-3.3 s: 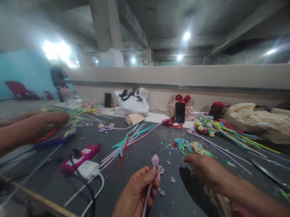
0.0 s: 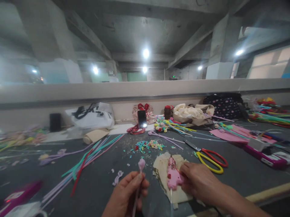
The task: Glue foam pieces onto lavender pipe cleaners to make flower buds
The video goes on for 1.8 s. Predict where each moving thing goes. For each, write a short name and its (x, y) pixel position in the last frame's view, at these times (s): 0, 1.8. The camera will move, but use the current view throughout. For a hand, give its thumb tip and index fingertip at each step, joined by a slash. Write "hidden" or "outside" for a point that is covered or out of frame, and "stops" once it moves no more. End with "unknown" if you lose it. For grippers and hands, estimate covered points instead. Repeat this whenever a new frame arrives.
lavender pipe cleaner with flower bud: (140, 176) (187, 163)
pink hot glue gun: (174, 175) (196, 144)
left hand: (146, 171)/(145, 174) (186, 170)/(184, 173)
right hand: (188, 183)/(185, 181) (199, 143)/(199, 151)

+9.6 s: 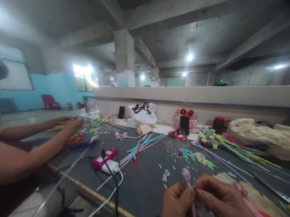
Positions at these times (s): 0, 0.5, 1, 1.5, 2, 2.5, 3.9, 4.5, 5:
lavender pipe cleaner with flower bud: (189, 186) (190, 191) (193, 193) (207, 207) (212, 215) (211, 215) (205, 210) (189, 196) (164, 183)
small lavender foam piece: (187, 190) (196, 196) (199, 197) hidden hidden hidden hidden hidden hidden
left hand: (192, 188)/(195, 200) (199, 193)/(194, 201) (200, 195)/(200, 215) (206, 213)/outside outside outside (205, 209)/outside (190, 196)/(191, 209) (165, 186)/(166, 196)
right hand: (194, 192)/(197, 201) (200, 198)/(201, 202) (202, 200)/(204, 203) (220, 200)/(219, 206) (222, 211)/(219, 215) (216, 210)/(215, 216) (229, 210)/(214, 190) (224, 200)/(214, 189) outside

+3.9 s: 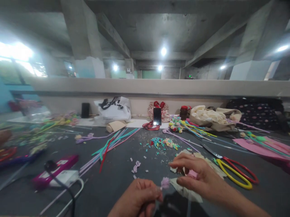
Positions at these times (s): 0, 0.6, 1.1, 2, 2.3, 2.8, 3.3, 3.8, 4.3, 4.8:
lavender pipe cleaner with flower bud: (162, 187) (150, 181) (127, 177) (118, 169) (118, 165) (127, 162) (136, 159) (157, 164) (160, 164) (163, 169)
small lavender foam piece: hidden hidden (144, 157) (144, 157) (144, 157) (145, 158) (146, 159) (161, 165) (165, 166) (166, 171)
left hand: (162, 187)/(162, 201) (150, 181)/(152, 191) (126, 181)/(129, 189) (118, 167)/(122, 173) (118, 164)/(121, 169) unknown
right hand: (179, 180)/(170, 168) (177, 174)/(170, 168) (170, 190)/(165, 193) (149, 170)/(146, 173) (140, 160)/(139, 165) (133, 156)/(132, 159) (145, 161)/(146, 157) (162, 169)/(161, 163) (169, 167)/(168, 167) (169, 172)/(171, 174)

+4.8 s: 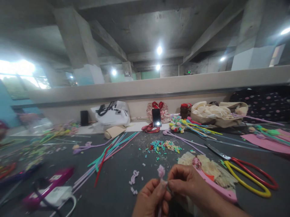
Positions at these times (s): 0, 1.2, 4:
lavender pipe cleaner with flower bud: (161, 180) (171, 180) (182, 155)
pink hot glue gun: (207, 178) (199, 177) (230, 168)
left hand: (166, 184)/(164, 192) (180, 181)/(178, 190) (180, 159)/(182, 163)
right hand: (167, 186)/(170, 187) (216, 189)/(217, 188) (218, 164)/(203, 163)

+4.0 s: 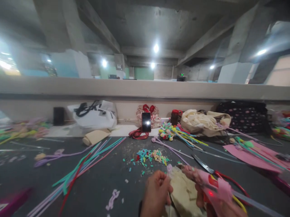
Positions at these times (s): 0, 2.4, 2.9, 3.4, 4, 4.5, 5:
lavender pipe cleaner with flower bud: (169, 172) (162, 195) (161, 196) (150, 191) (166, 209) (163, 205) outside
pink hot glue gun: (213, 187) hidden hidden outside outside stops
left hand: (167, 177)/(168, 182) (153, 204)/(158, 207) (151, 202)/(155, 206) (152, 193)/(149, 204) outside (166, 209)/outside outside

